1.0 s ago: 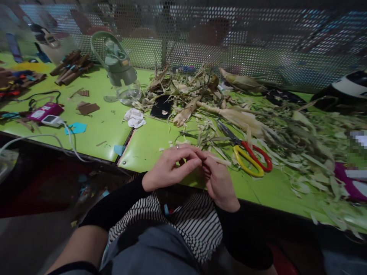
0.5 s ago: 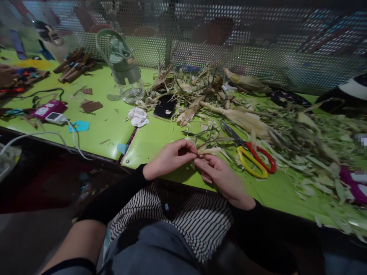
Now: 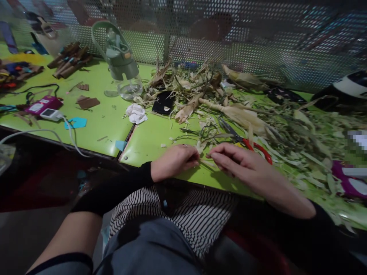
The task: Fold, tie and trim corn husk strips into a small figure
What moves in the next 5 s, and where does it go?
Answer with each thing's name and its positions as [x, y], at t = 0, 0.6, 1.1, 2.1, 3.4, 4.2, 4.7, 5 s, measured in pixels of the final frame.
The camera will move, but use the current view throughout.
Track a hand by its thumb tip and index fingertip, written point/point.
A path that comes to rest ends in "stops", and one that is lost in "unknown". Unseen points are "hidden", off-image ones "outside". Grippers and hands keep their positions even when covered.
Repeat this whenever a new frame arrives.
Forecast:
thin corn husk strip: [204, 160] [203, 136] hidden hidden hidden hidden hidden hidden
left hand: [195, 162]/[196, 161] [211, 140]/[199, 143] [212, 137]/[203, 140] [204, 137]/[202, 133] [196, 134]/[200, 136] [195, 132]/[197, 134] [195, 131]/[196, 134] [202, 126]/[200, 136]
right hand: [206, 152]/[207, 160] [204, 131]/[202, 132] [207, 138]/[202, 141] [202, 142]/[200, 139] [195, 142]/[194, 143] [202, 138]/[203, 141] [203, 142]/[206, 145] [208, 142]/[210, 143]

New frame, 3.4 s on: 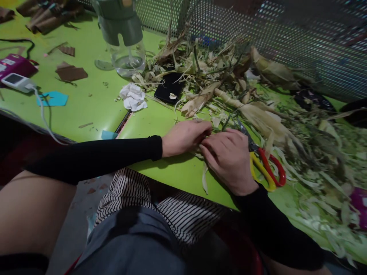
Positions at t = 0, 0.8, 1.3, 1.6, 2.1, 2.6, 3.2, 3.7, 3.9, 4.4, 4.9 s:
corn husk figure with green stem: [208, 145] [211, 147] [211, 147] [213, 149] [220, 150] [213, 150] [215, 149] stops
left hand: [204, 134]/[207, 136] [203, 131]/[204, 133] [203, 130]/[203, 133] [215, 127]/[209, 138] [224, 120]/[215, 135] [221, 126]/[206, 138] [212, 142]/[211, 138] [204, 139]/[216, 134] [206, 140]/[217, 136] [213, 138]/[215, 131] [210, 133]/[210, 134]
right hand: [202, 143]/[200, 145] [210, 140]/[211, 144] [213, 146]/[216, 151] [219, 147]/[222, 150] [232, 147]/[236, 151] [214, 143]/[212, 149] [214, 139]/[212, 141] [212, 136]/[215, 138] [213, 136]/[217, 135] [211, 138]/[208, 139] [212, 137]/[212, 140]

